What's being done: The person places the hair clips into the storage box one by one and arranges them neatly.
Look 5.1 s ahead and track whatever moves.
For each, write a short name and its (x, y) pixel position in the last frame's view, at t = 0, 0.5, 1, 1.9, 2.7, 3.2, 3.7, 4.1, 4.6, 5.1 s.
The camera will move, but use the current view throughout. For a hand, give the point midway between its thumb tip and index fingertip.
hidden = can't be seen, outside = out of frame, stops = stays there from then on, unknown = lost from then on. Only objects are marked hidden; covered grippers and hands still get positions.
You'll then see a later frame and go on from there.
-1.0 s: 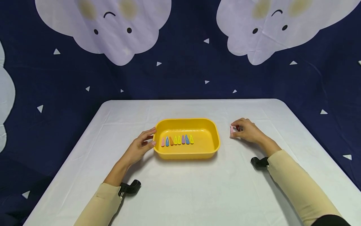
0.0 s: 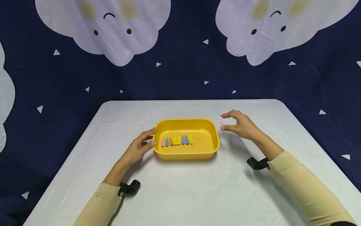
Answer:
pink hair clip: (222, 122) (209, 125) (198, 130) (195, 137) stops
right hand: (222, 122) (208, 125) (198, 131) (194, 138) (196, 144) (196, 144) (194, 141) (194, 133) (210, 120) (226, 126)

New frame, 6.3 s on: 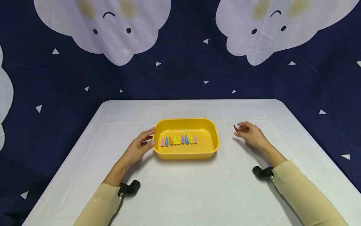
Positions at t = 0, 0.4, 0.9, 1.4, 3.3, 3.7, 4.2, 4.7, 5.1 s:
red hair clip: (236, 129) (236, 129) (237, 129) (237, 129) (234, 117) (226, 117) (211, 125) (202, 131) (199, 134)
right hand: (237, 128) (238, 126) (237, 128) (236, 128) (234, 118) (226, 117) (210, 125) (202, 131) (199, 133)

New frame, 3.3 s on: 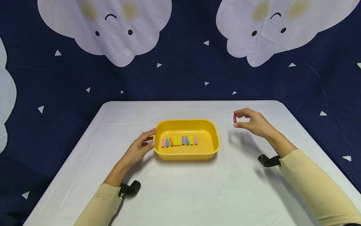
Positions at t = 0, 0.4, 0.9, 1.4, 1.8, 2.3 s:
red hair clip: (235, 118) (227, 118) (211, 125) (203, 131) (200, 135) hidden
right hand: (234, 119) (226, 118) (211, 126) (202, 132) (200, 134) unknown

